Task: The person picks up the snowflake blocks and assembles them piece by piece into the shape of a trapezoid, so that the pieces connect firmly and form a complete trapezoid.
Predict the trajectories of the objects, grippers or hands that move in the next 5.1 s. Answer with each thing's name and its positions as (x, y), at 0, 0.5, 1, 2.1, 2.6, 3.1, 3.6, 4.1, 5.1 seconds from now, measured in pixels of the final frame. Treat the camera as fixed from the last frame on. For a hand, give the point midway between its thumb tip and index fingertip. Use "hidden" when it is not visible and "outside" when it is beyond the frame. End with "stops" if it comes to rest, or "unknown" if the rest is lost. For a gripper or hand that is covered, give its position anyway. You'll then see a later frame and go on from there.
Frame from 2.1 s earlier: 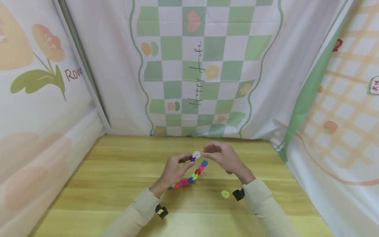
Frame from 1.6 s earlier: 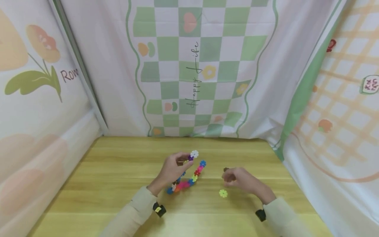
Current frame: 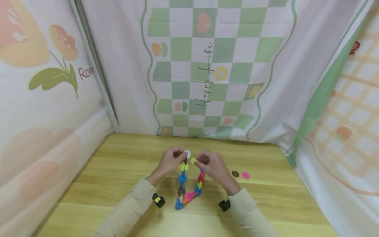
multicolored snowflake block chain: (187, 186) (187, 186) (190, 186) (192, 188) (192, 188) (189, 188) (189, 188) (189, 189) (197, 192)
brown snowflake block: (235, 174) (235, 174) (235, 174) hidden (235, 173) (224, 174) (203, 170) (196, 168) (196, 171)
left hand: (195, 154) (196, 155) (196, 156) (202, 161) (200, 161) (199, 159) (197, 159) (197, 159) (202, 171)
right hand: (203, 162) (201, 161) (200, 162) (226, 168) (243, 175) (233, 173) (211, 169) (205, 167) (206, 165)

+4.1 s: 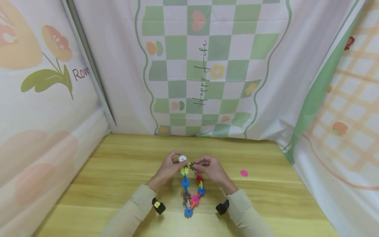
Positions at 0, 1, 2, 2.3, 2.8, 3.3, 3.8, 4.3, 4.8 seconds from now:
multicolored snowflake block chain: (187, 188) (194, 190) stops
pink snowflake block: (244, 173) (244, 173) (244, 173) (235, 170) (209, 167) (199, 170) stops
left hand: (194, 158) (200, 169) stops
right hand: (202, 165) (204, 164) (250, 174) (242, 172) (216, 168) (206, 172) stops

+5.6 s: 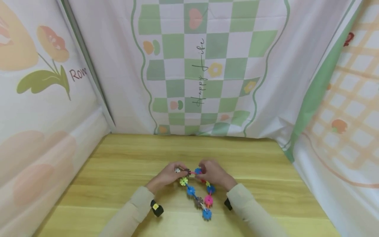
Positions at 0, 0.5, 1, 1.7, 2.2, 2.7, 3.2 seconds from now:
multicolored snowflake block chain: (192, 192) (190, 196) (194, 197) (200, 183) (199, 182) (200, 180) (200, 183)
pink snowflake block: (192, 174) (191, 175) (190, 176) (190, 167) stops
right hand: (205, 173) (203, 176) (204, 174) (203, 165) (202, 165) (201, 164) (207, 165)

